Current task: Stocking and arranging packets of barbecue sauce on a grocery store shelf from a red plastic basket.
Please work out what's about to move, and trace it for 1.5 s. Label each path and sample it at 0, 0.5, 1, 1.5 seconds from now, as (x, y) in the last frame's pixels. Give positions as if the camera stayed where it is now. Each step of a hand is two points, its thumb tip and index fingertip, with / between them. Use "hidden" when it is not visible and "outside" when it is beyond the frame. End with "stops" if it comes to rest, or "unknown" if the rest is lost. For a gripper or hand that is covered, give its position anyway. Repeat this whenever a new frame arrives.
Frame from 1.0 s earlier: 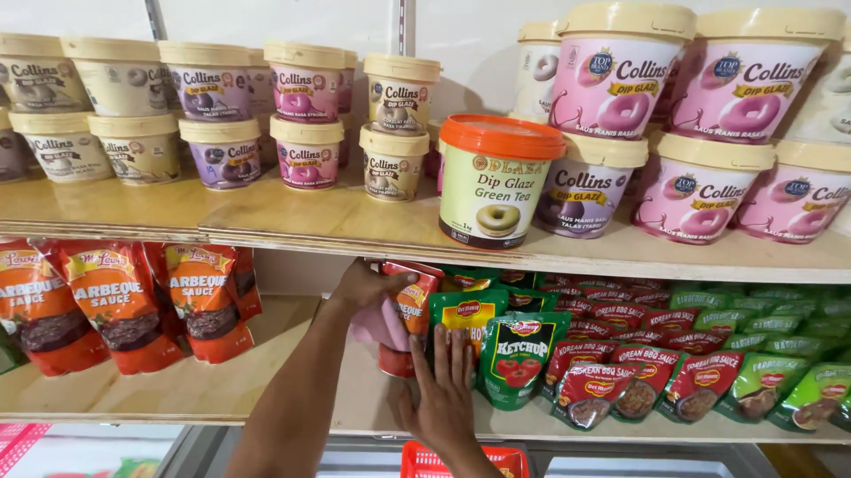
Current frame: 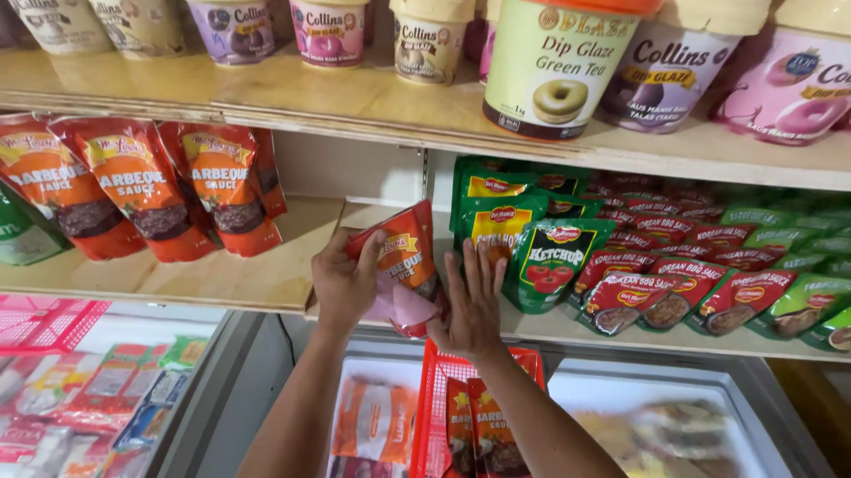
bunch of red barbecue sauce pouches: (403, 263) (445, 374) (499, 405) (488, 414)
pink cloth: (399, 303) (427, 425) (493, 471) (469, 443)
left hand: (379, 237)/(372, 251) (439, 354)/(429, 351) (525, 433)/(520, 414) (478, 380)/(477, 388)
right hand: (427, 310)/(452, 255) (435, 450)/(469, 367) (521, 474)/(498, 439) (489, 465)/(520, 412)

